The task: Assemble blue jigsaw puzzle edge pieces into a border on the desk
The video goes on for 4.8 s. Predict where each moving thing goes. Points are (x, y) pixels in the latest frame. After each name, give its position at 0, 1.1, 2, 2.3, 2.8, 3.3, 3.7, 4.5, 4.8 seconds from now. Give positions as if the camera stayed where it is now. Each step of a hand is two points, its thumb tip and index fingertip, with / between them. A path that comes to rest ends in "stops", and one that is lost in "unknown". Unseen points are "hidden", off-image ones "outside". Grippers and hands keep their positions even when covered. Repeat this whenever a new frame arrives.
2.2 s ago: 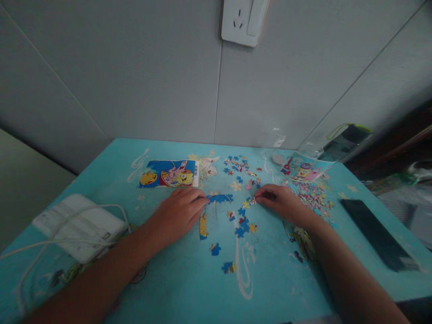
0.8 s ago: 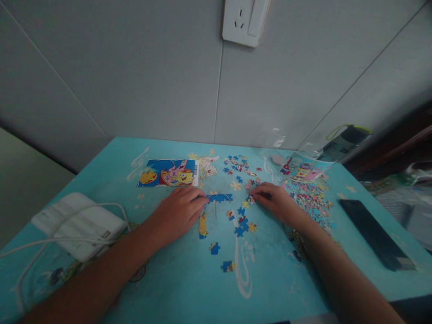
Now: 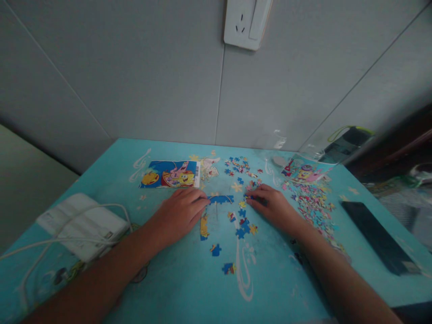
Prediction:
solid blue puzzle piece: (240, 233) (240, 233) (240, 233) (240, 233) (237, 239) (236, 240) (237, 239) (246, 204) (246, 201)
blue corner puzzle piece: (245, 226) (245, 226) (250, 248) (246, 256) stops
right hand: (250, 201)/(244, 196) (254, 218)/(252, 218) (249, 246)/(247, 242) (255, 236)/(248, 233) (248, 248)/(236, 241) (244, 252)/(232, 237) (240, 247)/(237, 239) (249, 204)/(244, 200) (250, 201)/(246, 198)

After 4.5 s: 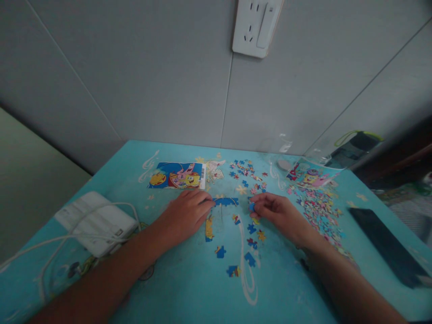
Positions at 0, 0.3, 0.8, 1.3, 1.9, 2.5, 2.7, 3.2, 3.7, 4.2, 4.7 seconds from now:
solid blue puzzle piece: (252, 207) (252, 204) (247, 196) (238, 200) stops
right hand: (254, 207)/(249, 203) (255, 204)/(250, 201) (250, 195)/(245, 193) (243, 198)/(242, 200) (255, 200)/(253, 193) (251, 205)/(250, 201) (250, 205)/(247, 200) (250, 205)/(244, 201) (250, 211)/(241, 203) (253, 210)/(243, 203) (271, 193)/(263, 191)

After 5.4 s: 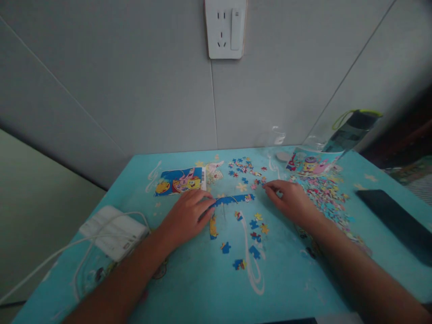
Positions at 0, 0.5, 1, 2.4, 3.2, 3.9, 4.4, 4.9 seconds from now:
blue, yellow and red puzzle piece: (238, 215) (238, 215) (238, 215) (238, 214) (236, 221) (220, 233) stops
left hand: (211, 209)/(217, 202) (210, 208)/(217, 197) (209, 208)/(216, 199) (214, 211)/(216, 210) (214, 231)/(222, 200) stops
right hand: (268, 188)/(263, 189) (266, 191)/(260, 190) (268, 189)/(263, 187) (243, 218)/(235, 211) (237, 221)/(235, 222) (223, 230)/(218, 230) (228, 242)/(229, 239) (229, 247)/(229, 243)

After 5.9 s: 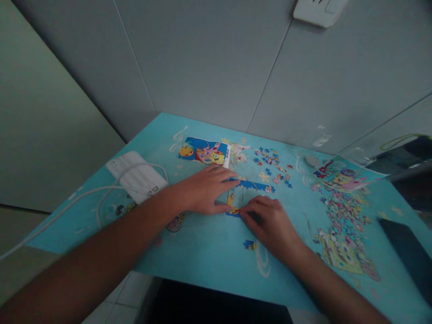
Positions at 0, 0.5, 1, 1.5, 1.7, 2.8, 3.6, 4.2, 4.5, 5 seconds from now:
mostly blue puzzle piece: hidden hidden (271, 216) (271, 216) (271, 216) (272, 211) (284, 192) (286, 192) (284, 194) (283, 196)
left hand: (232, 210)/(243, 184) (236, 212)/(243, 184) (239, 213)/(243, 184) (238, 213)/(246, 187) (237, 213)/(249, 194) stops
right hand: (244, 215)/(241, 215) (243, 217)/(242, 217) (275, 195)/(268, 194) (278, 194)/(271, 190) (280, 194)/(270, 191) (276, 211)/(274, 210) (291, 192)/(282, 188) (292, 194)/(283, 190) (289, 196)/(283, 194) (288, 200)/(280, 195)

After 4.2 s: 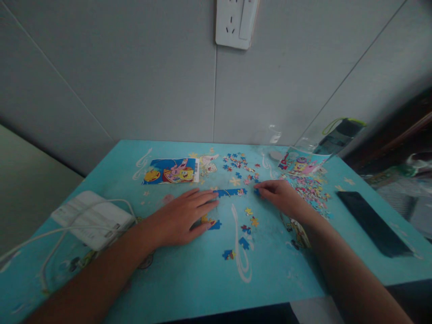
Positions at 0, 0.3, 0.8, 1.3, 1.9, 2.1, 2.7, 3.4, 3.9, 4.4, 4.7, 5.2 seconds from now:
blue corner puzzle piece: (244, 243) (244, 243) (244, 243) (244, 243) (244, 243) (241, 238) (248, 188) (248, 191) stops
mostly blue puzzle piece: (257, 191) (255, 193) (254, 195) (252, 202) (238, 221) stops
right hand: (261, 191)/(255, 189) (259, 195)/(255, 193) (258, 198)/(253, 195) (253, 203)/(251, 205) (248, 254)/(242, 244) (245, 236)/(242, 235) (249, 188)/(248, 190) (256, 192)/(252, 192) (259, 209)/(257, 210) (257, 226)/(254, 219) (257, 225)/(253, 221) (257, 219)/(252, 218)

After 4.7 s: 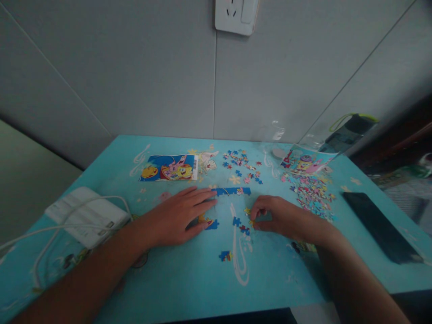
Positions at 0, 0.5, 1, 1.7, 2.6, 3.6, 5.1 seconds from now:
yellow puzzle piece: (253, 221) (253, 219) (255, 216) (255, 217) (250, 204) (251, 208) (251, 203)
right hand: (256, 225)/(253, 221) (257, 220)/(252, 219) (260, 213)/(257, 215) (260, 214)/(256, 216) (254, 204)/(254, 206) (251, 216)/(245, 209) (255, 206)/(253, 206)

